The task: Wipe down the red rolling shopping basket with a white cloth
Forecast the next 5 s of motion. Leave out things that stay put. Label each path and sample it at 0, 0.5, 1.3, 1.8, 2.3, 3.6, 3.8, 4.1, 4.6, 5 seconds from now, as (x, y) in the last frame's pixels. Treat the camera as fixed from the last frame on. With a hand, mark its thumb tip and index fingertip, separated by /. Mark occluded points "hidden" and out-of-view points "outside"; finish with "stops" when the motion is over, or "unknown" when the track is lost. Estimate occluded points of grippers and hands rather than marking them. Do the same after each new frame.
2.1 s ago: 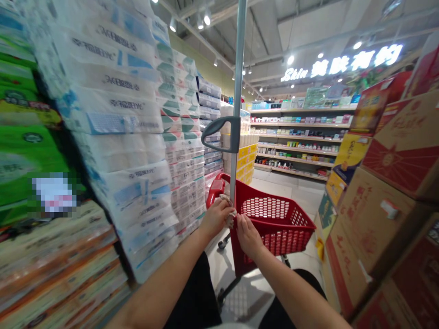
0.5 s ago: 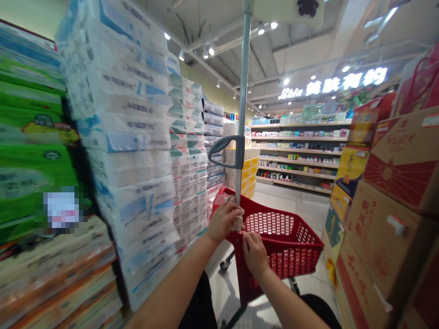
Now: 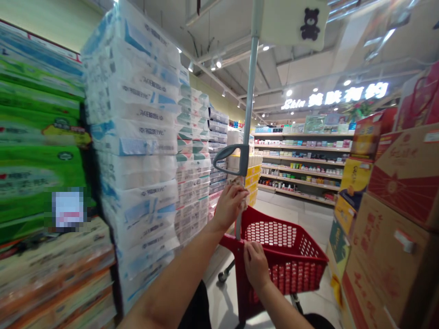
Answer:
red rolling shopping basket with pole: (273, 252) (273, 253) (269, 244) (263, 242) (267, 229) stops
crumpled white cloth: (240, 192) (242, 191) (236, 225) (244, 232) (246, 224) (250, 228) (250, 229) (251, 233) (254, 228) (254, 228)
left hand: (242, 201)/(249, 196) (244, 199)/(250, 194) (240, 245)/(248, 231) (235, 223)/(231, 229) (241, 216)/(237, 222) stops
right hand: (247, 247)/(241, 242) (248, 248)/(242, 241) (242, 229)/(239, 220) (244, 239)/(242, 225) (248, 232)/(248, 219) (251, 234)/(248, 225) (252, 235)/(247, 227) (253, 237)/(249, 229) (254, 233)/(251, 223) (257, 232)/(251, 225)

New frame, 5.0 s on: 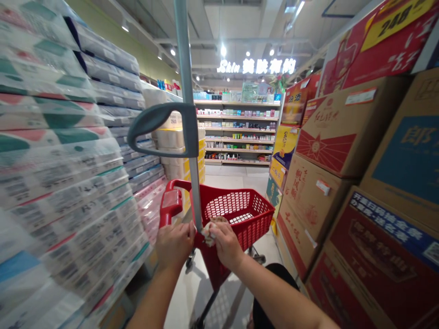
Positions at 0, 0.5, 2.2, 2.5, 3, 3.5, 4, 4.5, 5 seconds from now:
crumpled white cloth: (211, 231) (213, 229) (215, 234) (216, 234) (219, 236) (222, 233) (219, 236) (225, 234) (228, 235)
left hand: (192, 224)/(188, 234) (192, 225)/(187, 236) (192, 232)/(191, 239) (193, 230)/(187, 240) stops
right hand: (215, 234)/(206, 229) (216, 231)/(209, 225) (219, 231)/(212, 224) (221, 233)/(214, 222) (223, 232)/(216, 225) (226, 231)/(219, 224) (218, 240)/(215, 226) (229, 236)/(222, 225) (233, 237)/(227, 227)

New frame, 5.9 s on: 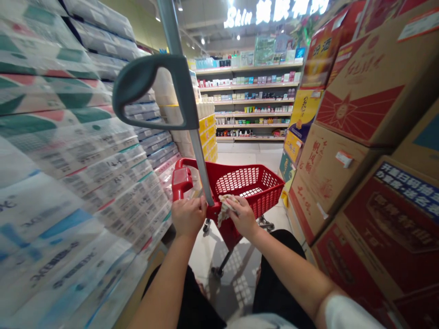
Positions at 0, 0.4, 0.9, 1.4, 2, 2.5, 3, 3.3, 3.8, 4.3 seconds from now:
crumpled white cloth: (224, 208) (220, 217) (218, 225) (223, 234) (220, 233) (224, 236) (224, 237) (224, 237) (227, 234) (223, 228)
left hand: (203, 200)/(200, 208) (204, 201)/(201, 209) (204, 200)/(200, 209) (204, 201)/(201, 209) (205, 201)/(202, 210) (205, 201)/(202, 210) (205, 201)/(202, 209) (205, 201)/(201, 209) (205, 207)/(203, 209) (199, 209)/(201, 206)
right hand: (229, 211)/(223, 201) (225, 222)/(217, 216) (221, 230)/(214, 227) (225, 236)/(219, 235) (225, 237)/(220, 235) (227, 239)/(222, 238) (227, 240)/(221, 237) (228, 241)/(222, 237) (230, 232)/(222, 230) (228, 229)/(221, 225)

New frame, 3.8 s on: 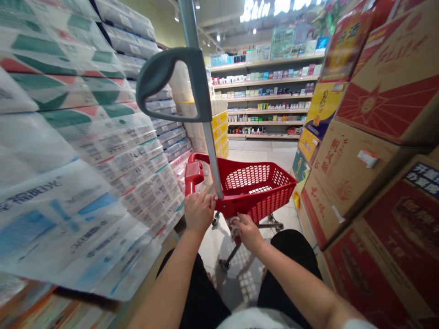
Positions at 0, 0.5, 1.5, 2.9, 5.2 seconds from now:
red rolling shopping basket with pole: (249, 194) (249, 194) (246, 187) (244, 191) (236, 184)
crumpled white cloth: (234, 227) (230, 220) hidden (219, 215) (212, 211)
left hand: (214, 198)/(212, 200) (208, 199)/(210, 197) (205, 186)/(207, 183) (216, 218)/(221, 213) (212, 207)/(212, 207)

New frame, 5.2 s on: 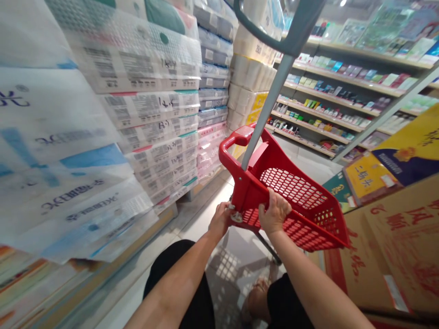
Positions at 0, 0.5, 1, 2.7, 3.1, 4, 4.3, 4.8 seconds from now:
red rolling shopping basket with pole: (280, 196) (278, 192) (275, 186) (275, 185) (274, 184) (272, 182) (269, 180) (266, 177)
crumpled white cloth: (234, 214) (237, 203) (239, 193) (241, 207) (243, 200) (244, 185) (242, 182) (240, 180)
right hand: (264, 203)/(269, 190) (263, 202)/(268, 188) (261, 195)/(268, 180) (261, 193)/(269, 179) (261, 193)/(269, 178) (258, 192)/(265, 177) (256, 190)/(261, 175) (255, 189)/(259, 174)

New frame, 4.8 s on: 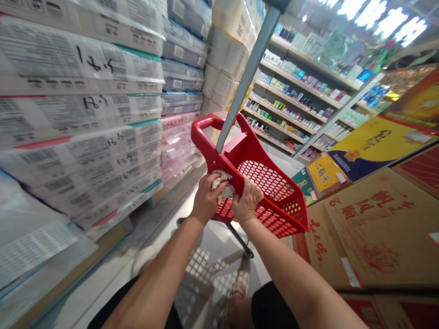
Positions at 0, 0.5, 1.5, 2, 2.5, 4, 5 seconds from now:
crumpled white cloth: (222, 186) (218, 190) (218, 193) (219, 199) (208, 189) (211, 193) (219, 198)
left hand: (220, 190)/(227, 182) (215, 193)/(222, 188) (217, 197)/(221, 187) (217, 197)/(221, 186) (213, 192)/(207, 180) (215, 195)/(199, 177) (219, 197)/(203, 178)

